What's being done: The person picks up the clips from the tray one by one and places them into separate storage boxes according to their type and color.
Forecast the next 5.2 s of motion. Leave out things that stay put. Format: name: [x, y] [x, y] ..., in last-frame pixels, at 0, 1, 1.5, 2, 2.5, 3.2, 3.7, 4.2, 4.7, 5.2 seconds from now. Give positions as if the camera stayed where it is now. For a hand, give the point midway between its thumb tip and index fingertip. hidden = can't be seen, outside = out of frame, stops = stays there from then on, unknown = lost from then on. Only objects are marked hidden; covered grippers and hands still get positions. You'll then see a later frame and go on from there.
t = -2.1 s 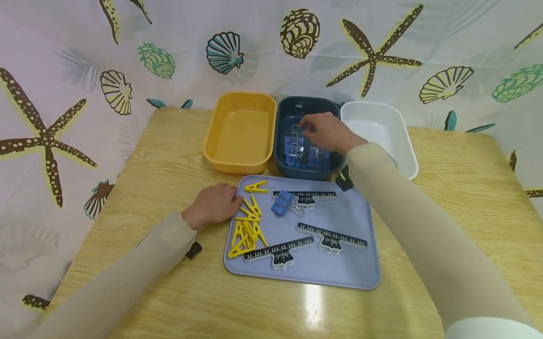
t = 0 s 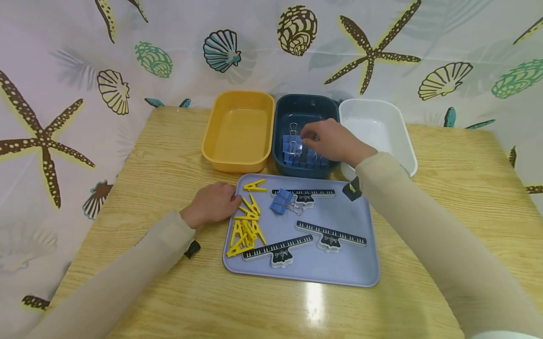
right hand: [302, 143] [302, 152] [303, 157] [303, 161] [302, 167] [299, 173] [296, 183] [294, 196] [292, 208] [292, 209]

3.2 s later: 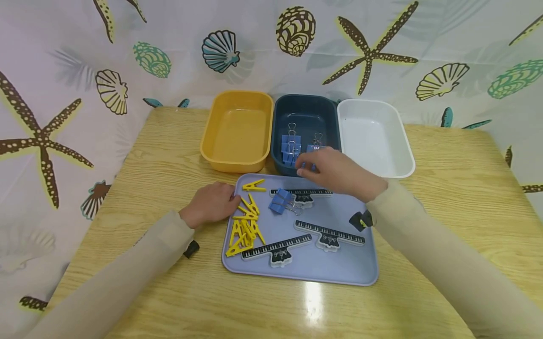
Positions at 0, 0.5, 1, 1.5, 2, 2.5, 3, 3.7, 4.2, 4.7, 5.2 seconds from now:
pair of blue binder clips: [280, 202] [280, 202] [280, 202] [279, 202] [279, 203] [277, 213] [282, 220] [284, 221] [286, 216] [288, 214] [290, 214]
right hand: [298, 173] [295, 182] [293, 196] [291, 208] [291, 209] [290, 208] [290, 207] [291, 205] [292, 200] [295, 198] [297, 198]

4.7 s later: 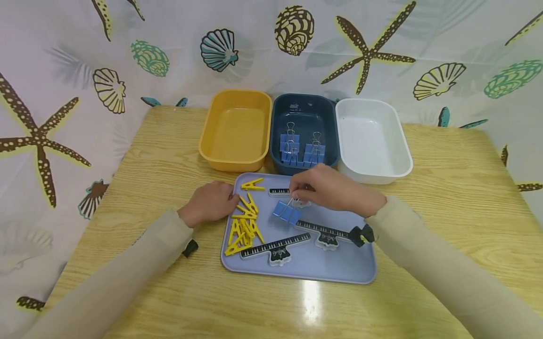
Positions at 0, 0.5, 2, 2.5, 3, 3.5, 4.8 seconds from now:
pair of blue binder clips: [287, 213] [289, 213] [301, 196] [303, 193] [307, 188] [311, 183] [318, 168]
right hand: [293, 197] [295, 197] [303, 184] [307, 181] [310, 177] [313, 172] [319, 155]

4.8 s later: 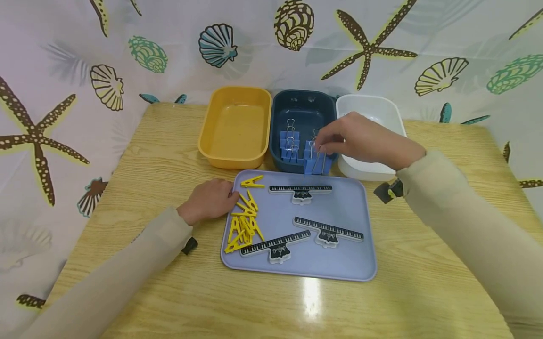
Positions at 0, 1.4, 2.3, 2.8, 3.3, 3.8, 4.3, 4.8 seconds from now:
pair of blue binder clips: [318, 166] [318, 149] [318, 142] [320, 134] [321, 127] [319, 123] stops
right hand: [319, 152] [320, 137] [320, 128] [323, 122] [323, 116] [322, 111] stops

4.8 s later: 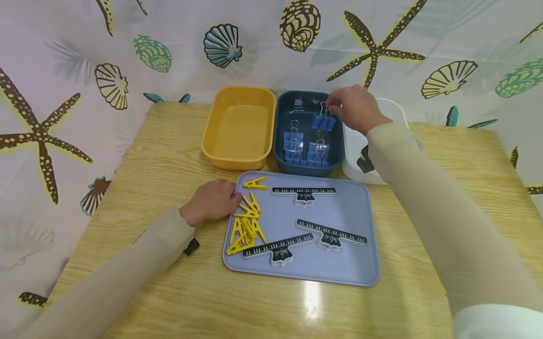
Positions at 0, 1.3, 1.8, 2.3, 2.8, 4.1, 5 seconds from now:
pair of blue binder clips: [323, 122] [319, 137] stops
right hand: [328, 111] [322, 124] [322, 124] [322, 124] [322, 124] [327, 134] [330, 144]

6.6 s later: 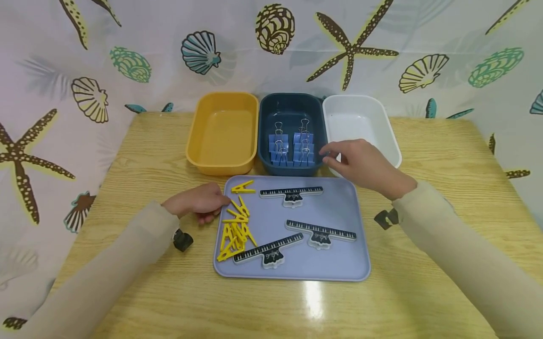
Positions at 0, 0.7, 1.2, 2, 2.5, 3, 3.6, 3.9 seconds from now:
right hand: [322, 161] [324, 170] [326, 176] [328, 192] [327, 209] [332, 230] [333, 228] [331, 221]

